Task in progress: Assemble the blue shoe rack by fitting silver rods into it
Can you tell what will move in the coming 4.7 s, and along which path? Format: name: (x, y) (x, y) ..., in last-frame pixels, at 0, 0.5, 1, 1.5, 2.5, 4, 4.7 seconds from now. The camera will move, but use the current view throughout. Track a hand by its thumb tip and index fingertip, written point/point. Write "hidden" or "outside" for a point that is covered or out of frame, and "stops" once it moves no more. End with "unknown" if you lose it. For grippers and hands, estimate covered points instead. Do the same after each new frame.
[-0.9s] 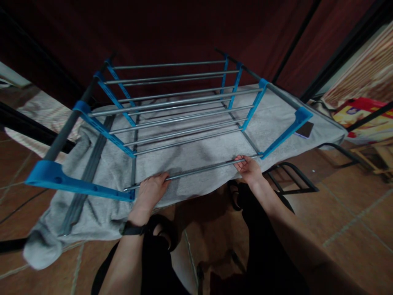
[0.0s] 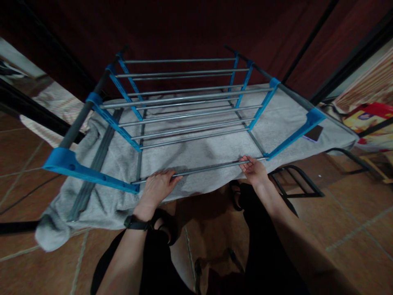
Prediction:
left hand: (180, 177)/(174, 177) (182, 178)/(175, 178) (183, 177)/(177, 176) (183, 177)/(177, 173) (156, 177)/(157, 175) (155, 179)/(156, 179) (164, 183)/(160, 184)
right hand: (248, 159)/(248, 157) (247, 160)/(248, 157) (247, 160)/(247, 157) (246, 159)/(247, 156) (246, 159)/(247, 157) (240, 163)/(237, 162) (216, 168)/(212, 166)

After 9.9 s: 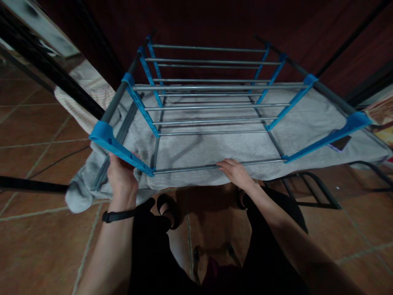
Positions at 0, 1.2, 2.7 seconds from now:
right hand: (220, 169)/(215, 166) (220, 168)/(215, 166) (261, 156)/(256, 157)

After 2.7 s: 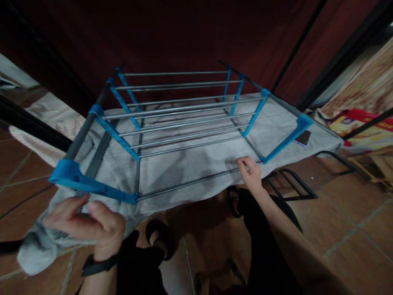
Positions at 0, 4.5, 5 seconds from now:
silver rod: (200, 180) (208, 181) (208, 181)
right hand: (239, 163)/(235, 165) (261, 164)/(265, 159) (263, 160)/(265, 157)

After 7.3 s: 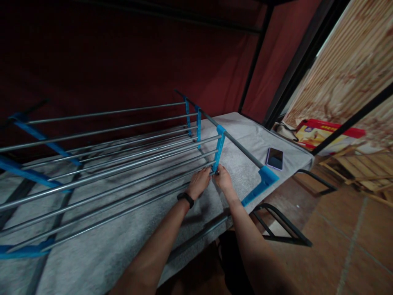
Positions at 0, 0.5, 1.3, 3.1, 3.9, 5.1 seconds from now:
blue shoe rack frame: (149, 172) (149, 171) (148, 172) (149, 174) (139, 174) (135, 182)
left hand: (210, 178)/(212, 170) (210, 174)/(212, 171) (210, 175)/(212, 172) outside (32, 283)/(41, 250) outside
right hand: (216, 176)/(212, 169) (215, 175)/(213, 168) (216, 175)/(213, 170) (215, 180)/(215, 173) (215, 179)/(214, 173) (214, 185)/(218, 169)

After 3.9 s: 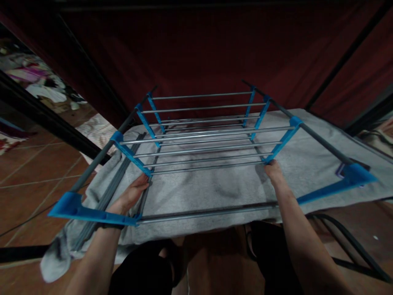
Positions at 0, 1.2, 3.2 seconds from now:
left hand: (152, 185)/(152, 172) (130, 200)/(130, 194) (133, 208)/(135, 204)
right hand: (265, 169)/(265, 164) (267, 172)/(273, 159) (290, 218)/(288, 204)

